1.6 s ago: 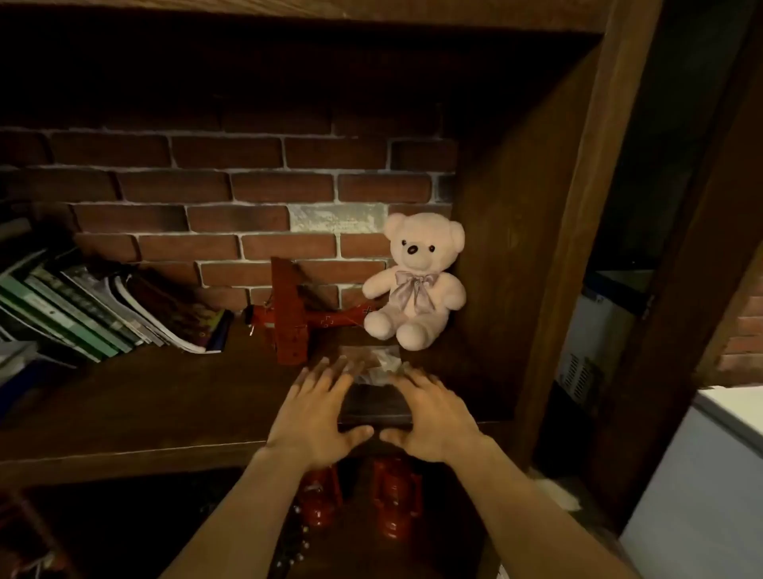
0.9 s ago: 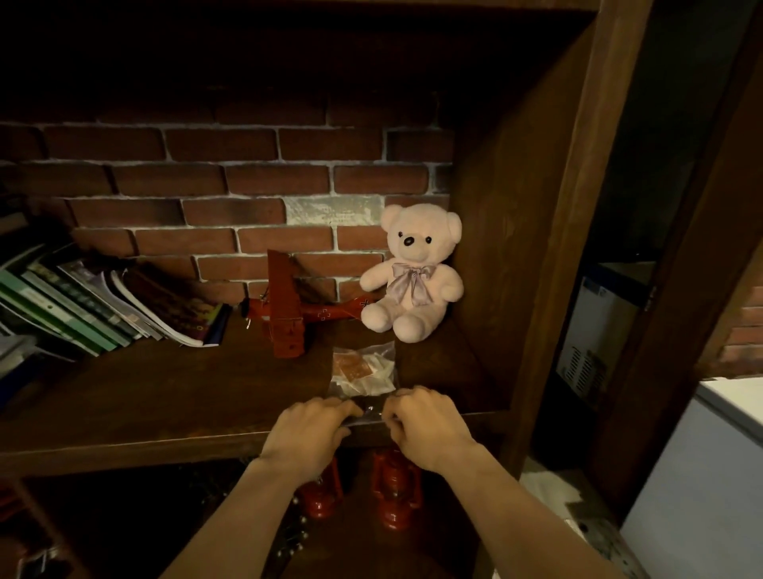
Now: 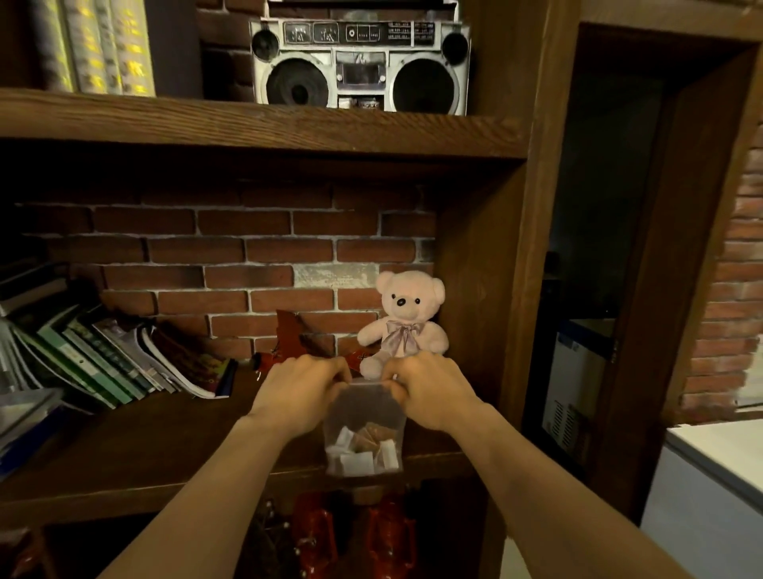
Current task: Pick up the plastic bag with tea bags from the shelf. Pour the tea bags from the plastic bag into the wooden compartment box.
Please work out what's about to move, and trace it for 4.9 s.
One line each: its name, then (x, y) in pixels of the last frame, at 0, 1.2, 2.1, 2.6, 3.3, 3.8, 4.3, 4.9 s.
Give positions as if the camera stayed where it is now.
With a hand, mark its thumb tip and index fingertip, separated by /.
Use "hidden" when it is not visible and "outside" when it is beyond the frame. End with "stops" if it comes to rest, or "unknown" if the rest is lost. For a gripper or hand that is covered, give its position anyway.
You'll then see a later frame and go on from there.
clear plastic zip bag: (364, 430) (426, 504) hidden hidden hidden hidden hidden hidden
left hand: (346, 381)/(350, 379) (415, 430)/(419, 425) unknown
right hand: (391, 375)/(385, 380) (468, 441)/(458, 445) unknown

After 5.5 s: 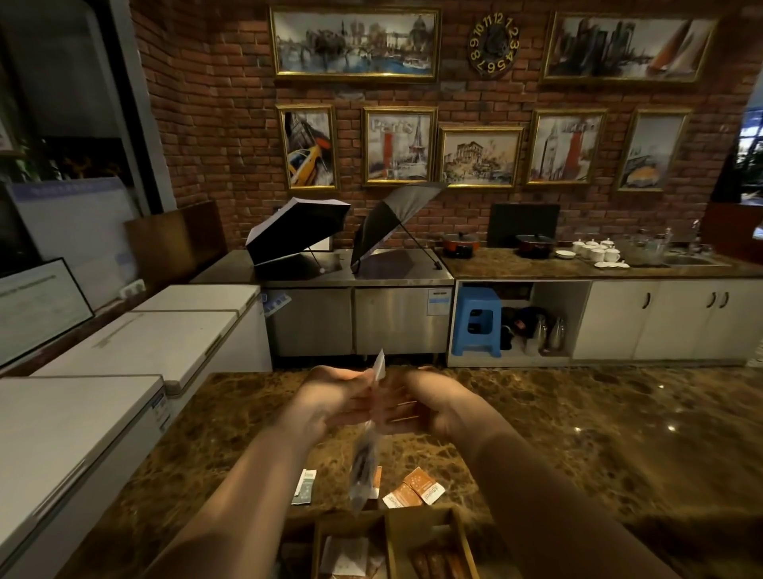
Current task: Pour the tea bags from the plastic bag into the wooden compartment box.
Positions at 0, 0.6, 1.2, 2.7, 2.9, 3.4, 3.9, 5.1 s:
clear plastic zip bag: (367, 439) (377, 446) (377, 439) (389, 406) (382, 412) (375, 427) (374, 484) (364, 514)
left hand: (378, 376)/(382, 383) (383, 381)/(385, 390) (338, 375)/(336, 391) (378, 338)/(386, 337) (371, 326)/(377, 326) (315, 375)/(330, 370) (389, 443)/(399, 398) (364, 465)/(360, 437)
right hand: (382, 388)/(376, 396) (385, 399)/(379, 401) (416, 386)/(420, 391) (411, 422)/(409, 441) (404, 416)/(388, 431) (409, 428)/(406, 411) (399, 460)/(390, 433) (383, 470)/(382, 450)

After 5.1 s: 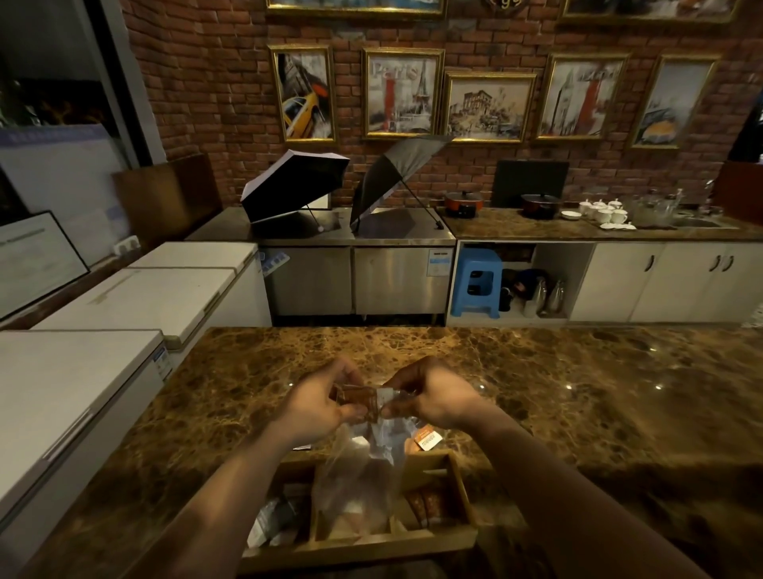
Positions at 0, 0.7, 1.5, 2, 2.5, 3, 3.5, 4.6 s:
clear plastic zip bag: (364, 457) (364, 458) (368, 448) (366, 446) (363, 430) (358, 440) (359, 441) (436, 430)
left hand: (363, 412)/(359, 386) (359, 405)/(360, 379) (359, 402)/(356, 372) (358, 428)/(364, 374) (357, 413)/(359, 369) (355, 422)/(354, 382) (356, 418)/(358, 377) (422, 426)/(423, 387)
right hand: (383, 416)/(382, 398) (385, 408)/(380, 398) (377, 416)/(371, 387) (387, 412)/(374, 387) (374, 398)/(369, 371) (372, 427)/(374, 392) (369, 415)/(378, 396) (444, 414)/(447, 397)

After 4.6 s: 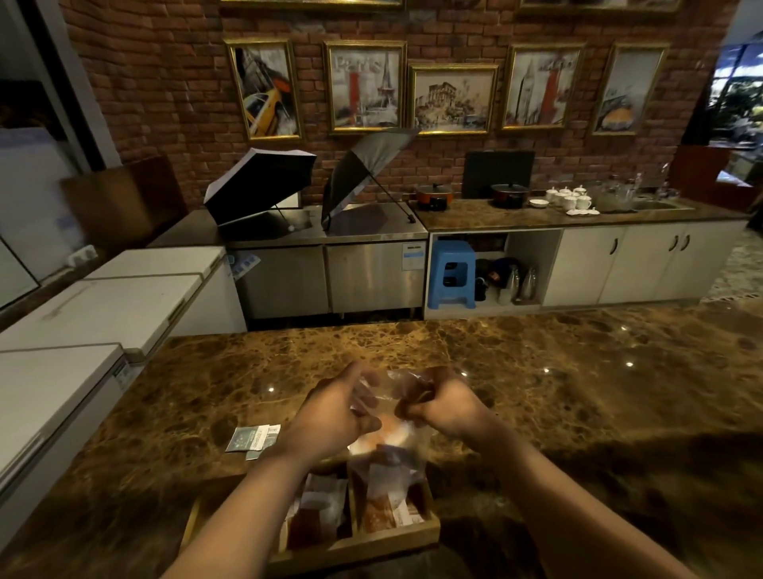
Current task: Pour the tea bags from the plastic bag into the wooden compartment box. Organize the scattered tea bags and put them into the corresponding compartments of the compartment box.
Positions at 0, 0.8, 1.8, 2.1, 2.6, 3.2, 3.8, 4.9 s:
clear plastic zip bag: (389, 430) (451, 388) (542, 447) stops
left hand: (379, 425)/(378, 387) (365, 386)/(348, 330) (327, 489)/(328, 445) (328, 502)/(333, 475) (328, 498)/(325, 480) (347, 470)/(344, 428) (314, 456)/(321, 420) (336, 431)/(346, 406)
right hand: (401, 412)/(402, 395) (472, 371)/(479, 360) (380, 459)/(382, 446) (378, 468)/(376, 454) (382, 474)/(387, 452) (392, 464)/(385, 449) (377, 479)/(381, 456) (389, 433)/(379, 408)

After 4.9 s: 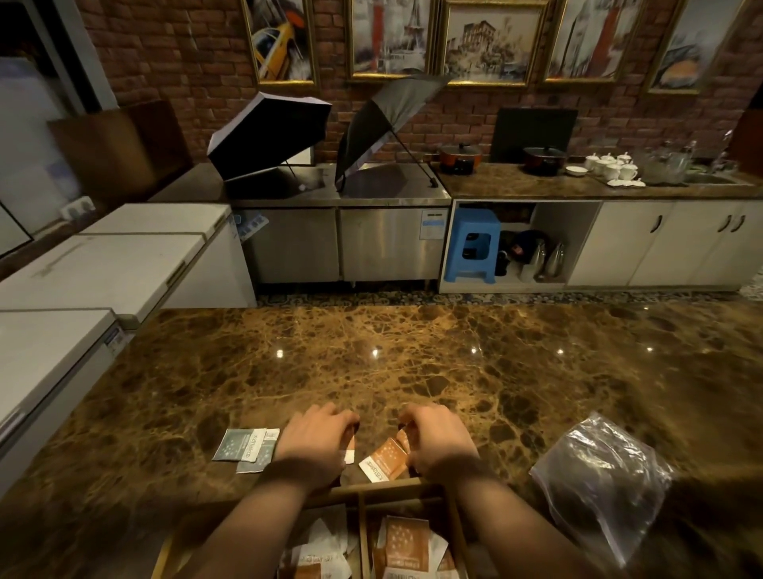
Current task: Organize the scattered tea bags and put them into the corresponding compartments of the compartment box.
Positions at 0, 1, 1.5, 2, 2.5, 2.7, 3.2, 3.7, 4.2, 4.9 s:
orange tea bag: (349, 445) (316, 513) (305, 565) (310, 556) hidden hidden hidden (300, 572) hidden hidden
orange tea bag: (405, 442) (402, 529) (392, 566) (389, 562) (405, 541) stops
orange tea bag: (384, 461) (384, 461) (384, 461) (384, 461) (384, 461) (389, 459) (383, 456) (338, 471) (313, 534) (322, 525)
left hand: (345, 445)/(359, 412) (309, 497)/(315, 464) (326, 528)/(326, 470) (330, 565)/(333, 489) (377, 457)/(375, 440) (385, 464)/(373, 440) (387, 457)/(378, 440) (306, 468)/(317, 463) (305, 525)/(299, 511) (226, 456)/(229, 420)
right hand: (410, 450)/(399, 417) (393, 556)/(384, 500) (381, 538)/(375, 478) (381, 543)/(379, 508) (416, 451)/(404, 431) (414, 448)/(406, 428) (394, 444)/(385, 433) (350, 474)/(343, 455) (323, 529)/(326, 508) (264, 459)/(265, 432)

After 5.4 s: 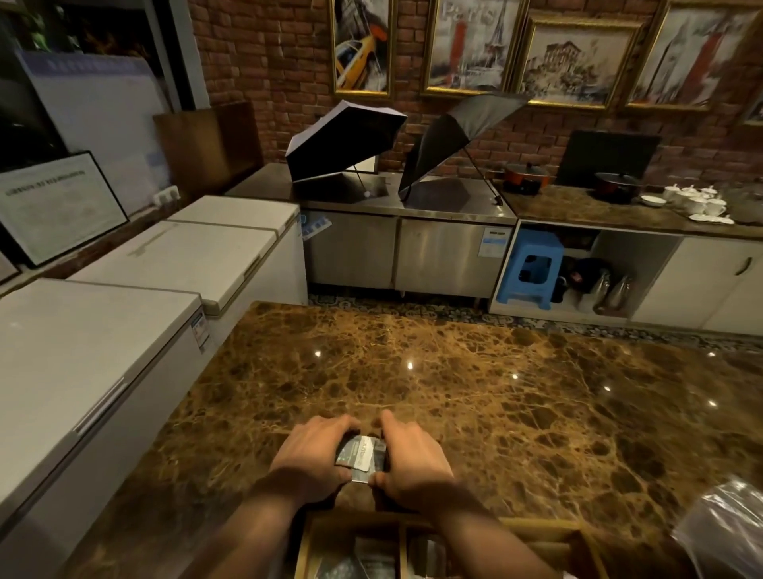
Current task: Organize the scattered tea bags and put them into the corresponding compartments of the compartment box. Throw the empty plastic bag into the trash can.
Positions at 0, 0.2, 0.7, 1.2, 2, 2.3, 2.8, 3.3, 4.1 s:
clear plastic zip bag: (727, 531) (727, 531) (727, 531) (727, 531) (727, 531) (727, 531) (727, 531) (727, 531) (726, 561)
green tea bag: (355, 452) (354, 451) (343, 438) (355, 513) (349, 562) outside hidden hidden hidden
green tea bag: (368, 464) (367, 465) (380, 450) (414, 486) (367, 564) outside hidden hidden hidden
left hand: (357, 468)/(361, 420) (352, 461)/(355, 422) (346, 452)/(341, 417) (360, 533)/(349, 477) (344, 559)/(354, 523) (350, 573)/(357, 523) (503, 499)/(485, 440) (747, 543)/(707, 480) outside/(744, 519)
right hand: (373, 472)/(381, 419) (370, 472)/(377, 419) (389, 446)/(380, 436) (414, 485)/(406, 451) (373, 541)/(362, 512) (391, 523)/(384, 502) (596, 507)/(587, 485) outside outside

